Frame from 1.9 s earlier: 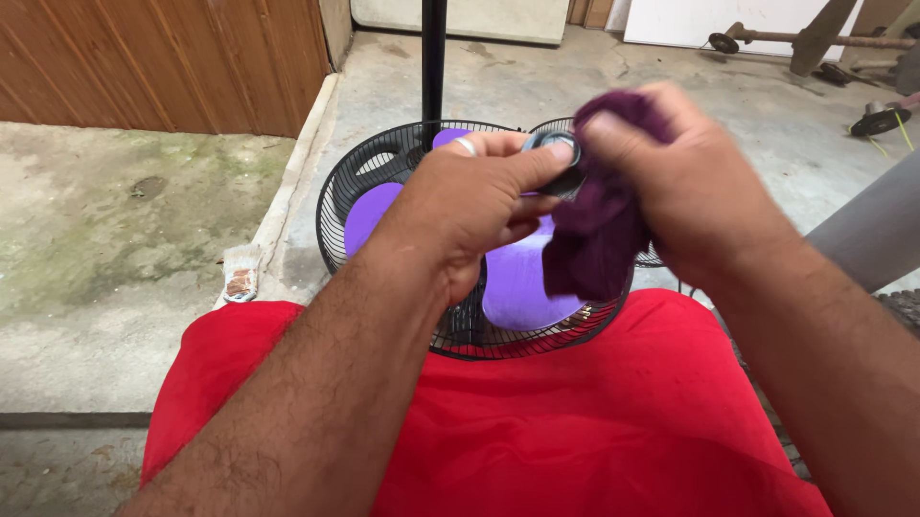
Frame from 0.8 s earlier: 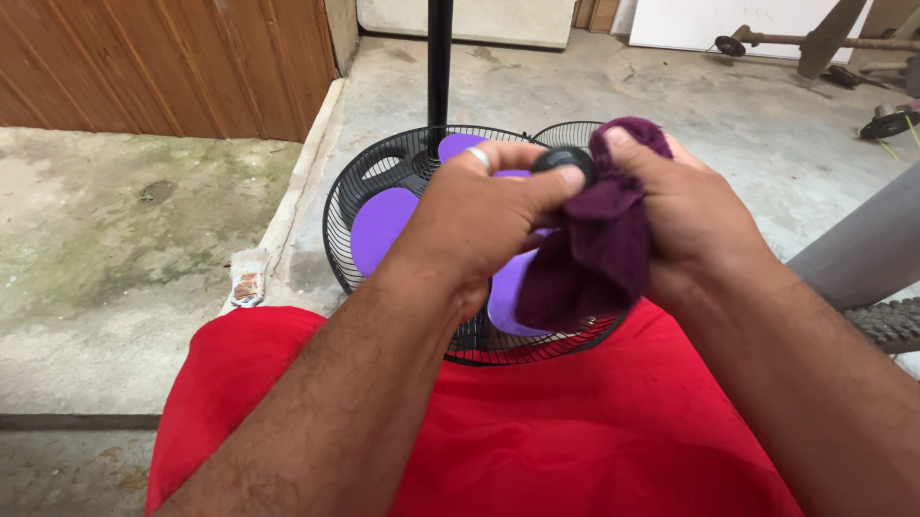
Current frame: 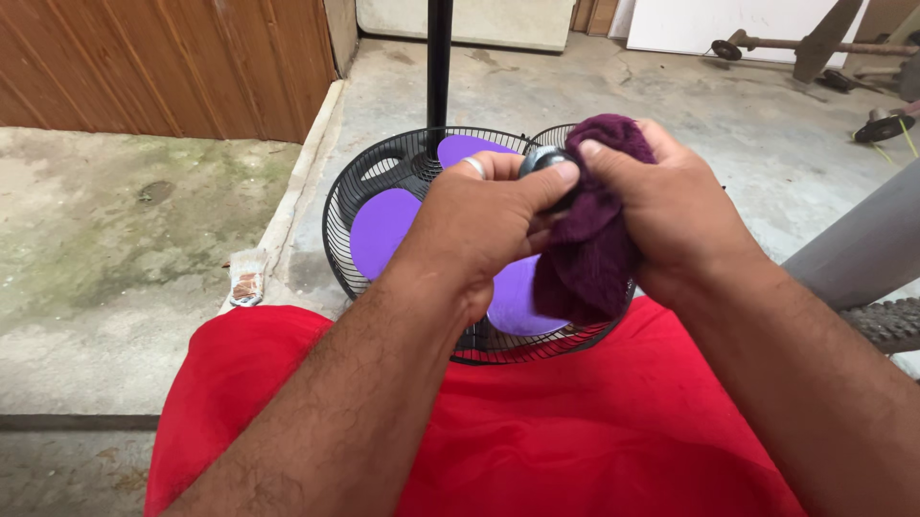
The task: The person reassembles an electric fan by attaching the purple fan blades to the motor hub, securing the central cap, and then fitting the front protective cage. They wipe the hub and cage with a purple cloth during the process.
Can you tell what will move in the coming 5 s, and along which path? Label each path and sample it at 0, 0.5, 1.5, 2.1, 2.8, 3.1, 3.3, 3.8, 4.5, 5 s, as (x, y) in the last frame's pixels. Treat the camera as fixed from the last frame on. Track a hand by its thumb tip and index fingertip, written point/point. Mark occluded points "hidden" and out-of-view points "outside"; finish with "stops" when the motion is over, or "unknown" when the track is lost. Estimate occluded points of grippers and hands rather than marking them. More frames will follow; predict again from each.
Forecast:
black round fan cap: (549, 175) (547, 179) (549, 178) (561, 203) (552, 211) (553, 171) (552, 170) (546, 174) (528, 145) (531, 153)
dark purple cloth: (592, 223) (590, 227) (586, 249) (602, 253) (606, 240) (612, 226) (607, 211) (599, 222) (600, 228) (612, 219)
left hand: (563, 170)/(548, 172) (562, 172)/(551, 167) (571, 182)/(555, 165) (581, 228)/(566, 189) (572, 212)/(536, 161) (559, 186)/(548, 185) (540, 160)/(550, 176) (527, 153)/(539, 177) (513, 134)/(533, 154) (511, 130)/(527, 158)
right hand: (593, 145)/(587, 135) (593, 162)/(592, 144) (601, 167)/(599, 150) (586, 178)/(592, 167) (584, 192)/(592, 173) (619, 142)/(610, 135) (604, 133)/(592, 139) (577, 162)/(546, 149) (575, 156)/(552, 146) (579, 167)/(567, 151)

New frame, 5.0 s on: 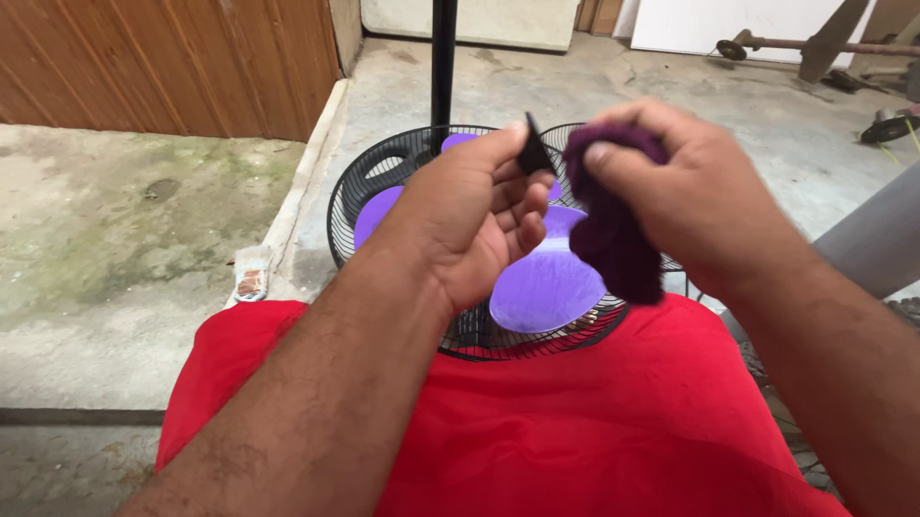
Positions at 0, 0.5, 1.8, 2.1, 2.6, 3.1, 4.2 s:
black round fan cap: (535, 149) (578, 174) (545, 183) (529, 171) (533, 171) (535, 163) (550, 184)
dark purple cloth: (615, 215) (637, 222) (586, 237) (594, 210) (582, 236) (593, 224) (593, 226)
left hand: (515, 126)/(531, 155) (589, 158)/(585, 160) (552, 158)/(541, 165) (548, 188)/(534, 180) (556, 188)/(534, 174) (566, 175)/(542, 160) (564, 174)/(549, 162)
right hand: (583, 163)/(571, 147) (609, 138)/(608, 130) (572, 174)/(570, 154) (586, 150)/(587, 133) (581, 160)/(575, 149) (593, 152)/(590, 138) (590, 157)/(589, 143)

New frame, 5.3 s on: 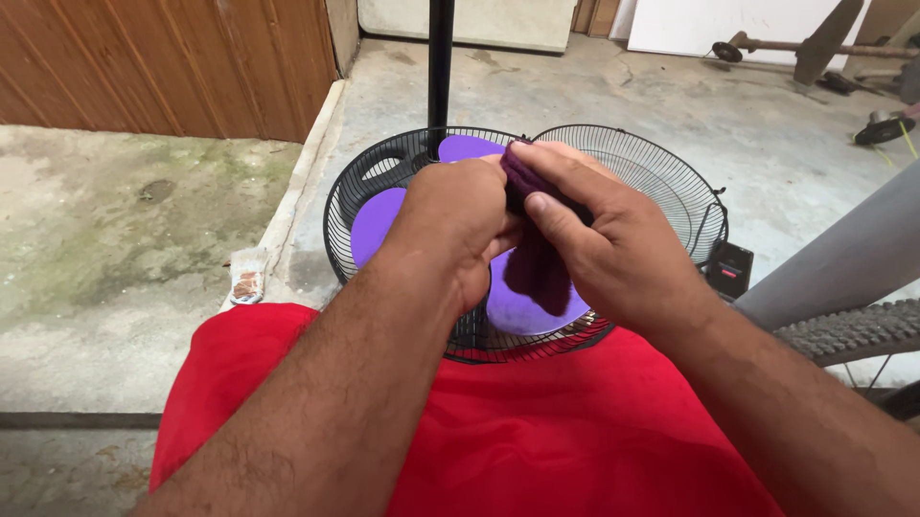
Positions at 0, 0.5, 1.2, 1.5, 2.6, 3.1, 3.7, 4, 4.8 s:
black round fan cap: hidden hidden (485, 174) (478, 186) (504, 133) (500, 135) (508, 178) (483, 202) (482, 206)
dark purple cloth: (539, 237) (567, 229) (658, 210) (617, 229) stops
left hand: (512, 175)/(535, 173) (536, 148)/(556, 175) (483, 150)/(490, 163) (482, 162)/(476, 169) (441, 150)/(450, 157) (455, 170)/(459, 166) (467, 221)/(475, 203) (474, 222)/(460, 194) (480, 231)/(464, 200)
right hand: (527, 203)/(508, 151) (547, 150)/(557, 146) (659, 173)/(666, 179) (638, 158)/(653, 154) (523, 127)/(512, 128) (515, 123)/(511, 128) (517, 170)/(505, 165) (497, 204)/(479, 187) (472, 205)/(500, 200)

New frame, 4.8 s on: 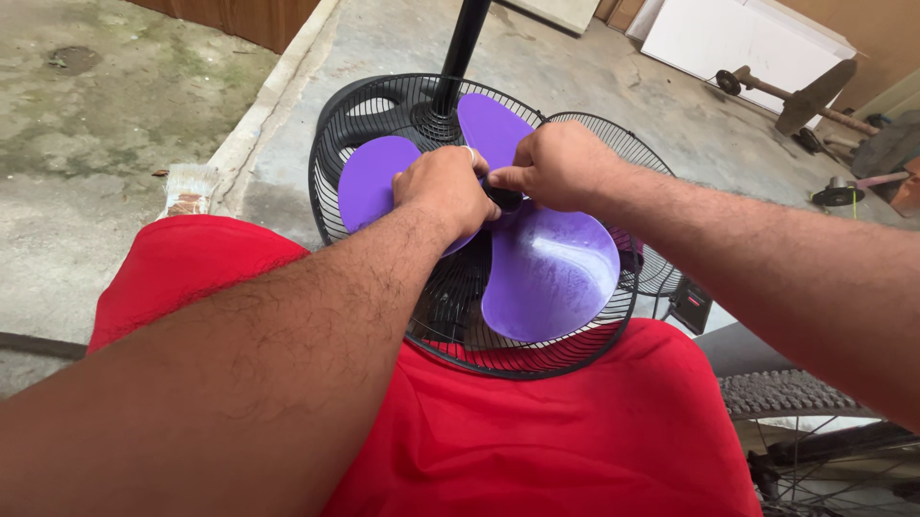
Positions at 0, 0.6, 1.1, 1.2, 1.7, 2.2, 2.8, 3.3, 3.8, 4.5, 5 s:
right hand: (492, 185)/(521, 186) (504, 198)/(501, 169) (511, 204)/(504, 163) (511, 201)/(499, 169) (523, 201)/(490, 181) (507, 198)/(507, 171) (500, 173)/(526, 174) (560, 192)/(503, 146) (509, 197)/(505, 167) (519, 199)/(490, 177) (497, 187)/(526, 174)

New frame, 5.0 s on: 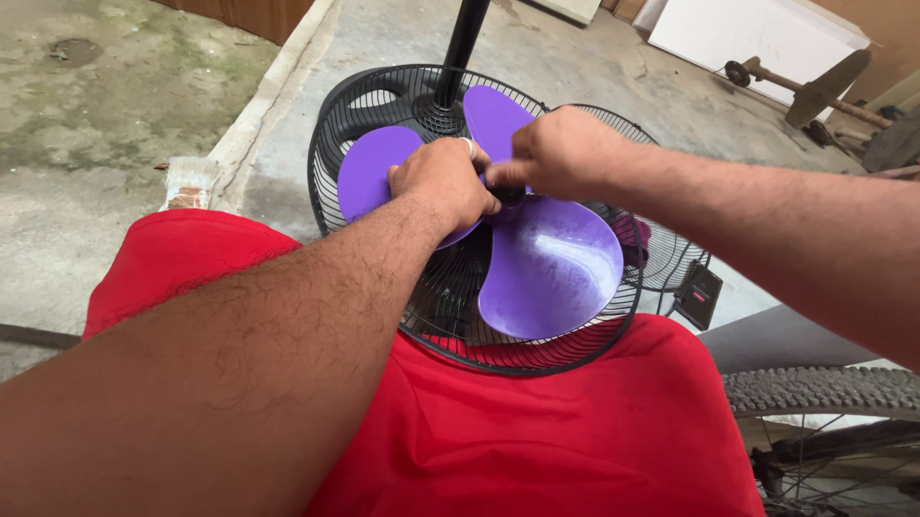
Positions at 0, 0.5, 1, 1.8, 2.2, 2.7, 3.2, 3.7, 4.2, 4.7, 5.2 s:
left hand: (498, 211)/(489, 170) (497, 209)/(488, 169) (496, 209)/(486, 169) (500, 209)/(488, 169) (499, 208)/(489, 169) (497, 210)/(483, 162) (496, 209)/(480, 142) stops
right hand: (501, 179)/(530, 167) (563, 174)/(531, 149) (492, 180)/(533, 176) (542, 181)/(550, 196) (528, 185)/(527, 152) (561, 163)/(504, 141) (511, 187)/(513, 163) (509, 186)/(520, 168) (548, 171)/(496, 158) (539, 169)/(486, 148) (491, 179)/(505, 156)

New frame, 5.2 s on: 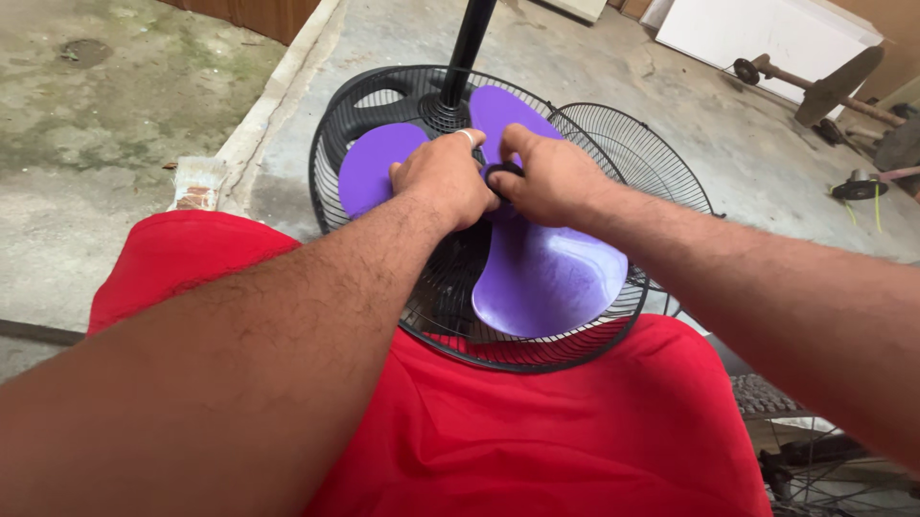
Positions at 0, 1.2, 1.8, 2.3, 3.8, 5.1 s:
dark purple cloth: (639, 240) (639, 240) (639, 240) (639, 240) (626, 240) (819, 207)
black wire front fan cage: (624, 195) (624, 195) (624, 195) (624, 195) (652, 197) (784, 72)
left hand: (494, 210)/(479, 137) (488, 218)/(483, 124) (496, 216)/(473, 130) (497, 222)/(479, 144) (476, 196)/(447, 148) (679, 136)/(685, 123)
right hand: (494, 181)/(508, 157) (488, 182)/(505, 164) (485, 168)/(522, 162) (637, 151)/(650, 152) (621, 248)/(626, 229) (795, 220)/(766, 195)

